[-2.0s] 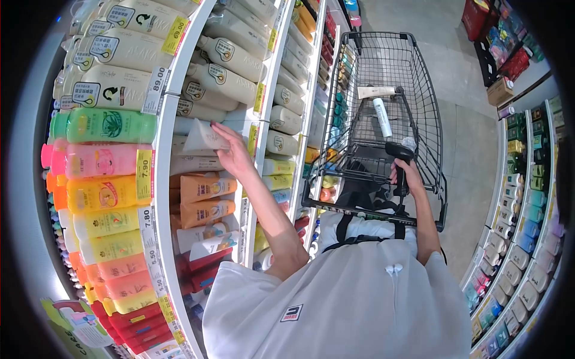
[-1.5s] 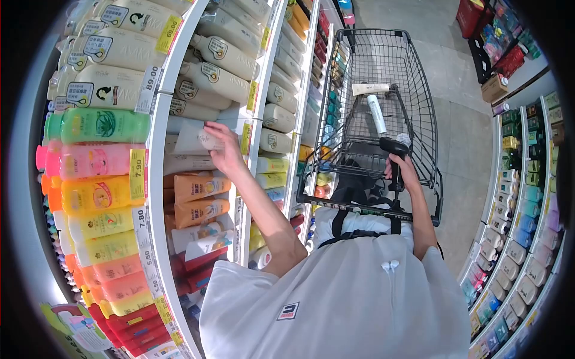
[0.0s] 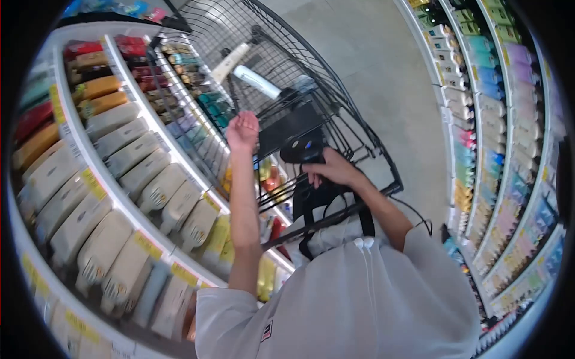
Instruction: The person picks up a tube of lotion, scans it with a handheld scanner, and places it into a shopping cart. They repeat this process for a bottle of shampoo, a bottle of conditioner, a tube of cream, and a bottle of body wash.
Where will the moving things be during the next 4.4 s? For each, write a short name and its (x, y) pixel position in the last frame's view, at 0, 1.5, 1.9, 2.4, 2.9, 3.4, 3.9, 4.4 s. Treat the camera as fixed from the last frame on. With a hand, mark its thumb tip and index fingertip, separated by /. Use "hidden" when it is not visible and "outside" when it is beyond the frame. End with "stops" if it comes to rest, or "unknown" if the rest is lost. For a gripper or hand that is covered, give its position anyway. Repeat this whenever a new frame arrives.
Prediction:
cream squeeze tube: (230, 62) (271, 181) (264, 183) (255, 164) (253, 174) (250, 169) stops
black handheld barcode scanner: (305, 154) (309, 164) (315, 172) (324, 174) (324, 173) (311, 174) stops
left hand: (236, 117)/(240, 113) (260, 182)/(271, 165) (262, 180)/(259, 160) (267, 176)/(258, 160) (264, 168)/(253, 161) (270, 162)/(248, 157) (261, 167)/(246, 158) (258, 165)/(246, 153)
right hand: (305, 168)/(307, 171) (310, 170)/(310, 177) (317, 176)/(317, 184) (323, 181)/(322, 189) (324, 180)/(322, 187) (312, 183)/(311, 187) (308, 182)/(310, 186) (308, 186)/(312, 189)

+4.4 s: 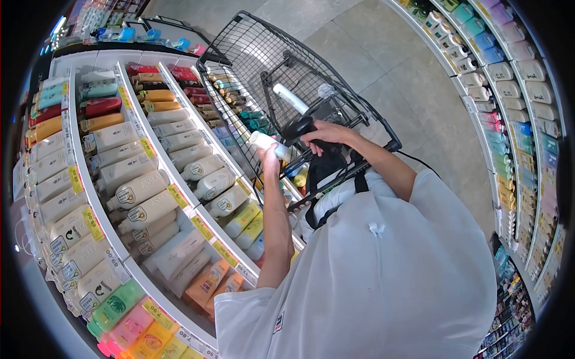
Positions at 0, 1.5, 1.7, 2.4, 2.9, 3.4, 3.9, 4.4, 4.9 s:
cream squeeze tube: (270, 146) (273, 130) (273, 131) (232, 211) (198, 268) (192, 265) stops
black handheld barcode scanner: (301, 130) (305, 119) (305, 119) (298, 125) stops
left hand: (277, 143)/(267, 135) (281, 119)/(276, 118) (280, 119)/(275, 118) (211, 225)/(211, 204) (201, 275)/(186, 261) (197, 262)/(188, 257) (198, 269)/(192, 260) (284, 157)/(282, 157) (281, 147)/(279, 147)
right hand: (303, 139)/(309, 145) (304, 126)/(308, 133) (304, 126)/(308, 134) (297, 129)/(302, 136) (297, 130)/(302, 137) (298, 131)/(303, 138) (299, 130)/(304, 136) (300, 137)/(306, 142) (299, 141)/(310, 146)

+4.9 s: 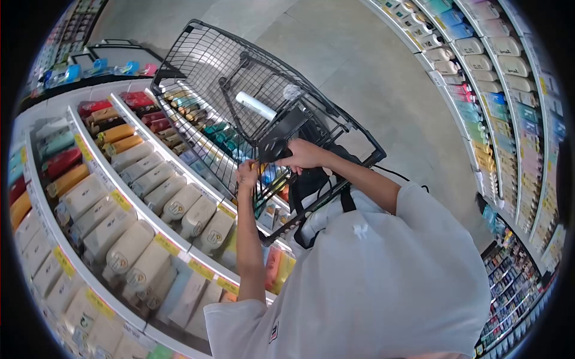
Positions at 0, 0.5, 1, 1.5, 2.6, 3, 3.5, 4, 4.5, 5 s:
pale blue bottle: (256, 106) (254, 105) (251, 109) (249, 130) (252, 141) (251, 141) (227, 169) (202, 281) (193, 290) (169, 293)
black handheld barcode scanner: (277, 151) (283, 162) (277, 146) (290, 127) (286, 136) (284, 136) (276, 135) (270, 137) (267, 140) (271, 143)
left hand: (255, 163)/(254, 162) (271, 112)/(260, 117) (262, 111)/(261, 113) (262, 146)/(242, 139) (266, 159)/(247, 153) (265, 158)/(246, 152) (253, 178)/(230, 181) (218, 286)/(204, 281) (208, 293)/(194, 281) (175, 305)/(159, 287)
right hand: (279, 165)/(290, 166) (287, 173)/(286, 163) (276, 161)/(280, 160) (287, 136)/(288, 144) (282, 142)/(285, 151) (281, 141)/(286, 149) (272, 139)/(277, 146) (266, 141)/(274, 148) (265, 144)/(273, 149) (267, 147)/(275, 153)

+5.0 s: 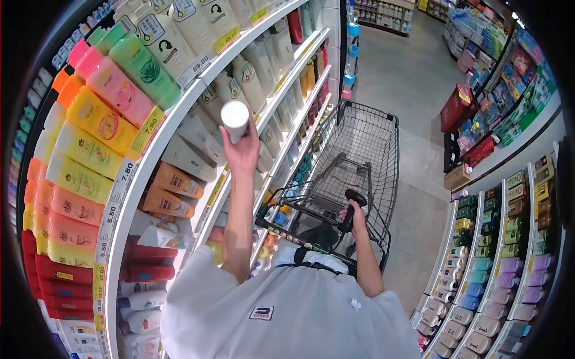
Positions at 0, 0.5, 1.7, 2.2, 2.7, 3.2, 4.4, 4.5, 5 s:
pale blue bottle: (235, 121) (212, 104) (219, 121) stops
black handheld barcode scanner: (354, 201) (355, 200) (356, 202) (353, 202) (354, 203) (339, 207) (340, 202) stops
left hand: (219, 126)/(239, 112) (203, 111)/(219, 96) (328, 208)/(332, 212) (339, 283)/(349, 283) (356, 220)/(358, 213) (341, 216)/(345, 215) stops
right hand: (352, 199)/(346, 207) (352, 199)/(346, 207) (353, 202)/(348, 210) (348, 200)/(344, 208) (347, 202)/(343, 211) (353, 225)/(364, 226) (360, 304)/(358, 302) (372, 308)/(372, 310) (424, 345)/(433, 348)

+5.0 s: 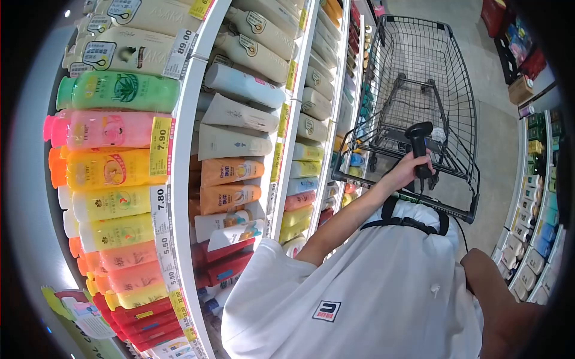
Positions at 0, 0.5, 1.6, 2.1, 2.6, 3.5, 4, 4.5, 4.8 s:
black handheld barcode scanner: (419, 139) (422, 139) (421, 139) (437, 133) (444, 142) (452, 93) (452, 73) (455, 53) (455, 34)
black wire shopping cart: (415, 112) (415, 112) (415, 112) (415, 112) (425, 100) (423, 61) (421, 53) (426, 32) (431, 19)
left hand: (426, 156)/(430, 150) (428, 161)/(432, 154) (427, 160)/(431, 153) (432, 168)/(434, 149) (404, 147)/(403, 146) (426, 103)/(421, 105) (425, 82)/(418, 87) (430, 60)/(424, 66) (435, 44)/(431, 50)

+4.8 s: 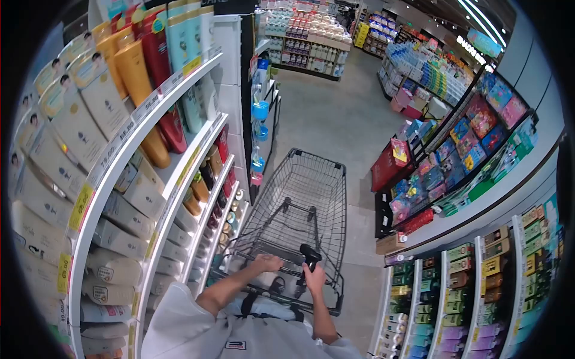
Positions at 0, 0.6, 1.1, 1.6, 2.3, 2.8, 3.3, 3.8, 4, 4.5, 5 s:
white pump bottle: (208, 97) (208, 97) (208, 97) (208, 97) (225, 96) (279, 132) (285, 154) (283, 160) (282, 161) (279, 163) (278, 164)
black handheld barcode scanner: (310, 256) (322, 222) (326, 190) (328, 169) (330, 166) (329, 169) (298, 159) (297, 160) (296, 162) (311, 145) (305, 138)
black wire shopping cart: (295, 224) (305, 198) (305, 174) (299, 142) stops
left hand: (284, 263)/(280, 263) (294, 234)/(286, 238) (302, 202)/(299, 205) (277, 155)/(279, 152) (221, 104)/(214, 92) (275, 129)/(285, 132) (283, 148)/(292, 155) (284, 151)/(290, 161) (283, 153)/(289, 163) (281, 155)/(288, 164) (277, 158)/(284, 166)
right hand: (303, 264)/(311, 266) (317, 229)/(323, 231) (321, 195)/(324, 198) (324, 173)/(325, 178) (326, 169)/(327, 175) (326, 172)/(326, 174) (299, 167)/(298, 167) (302, 166)/(302, 162) (301, 168)/(302, 165) (308, 150)/(308, 149) (308, 140)/(299, 140)

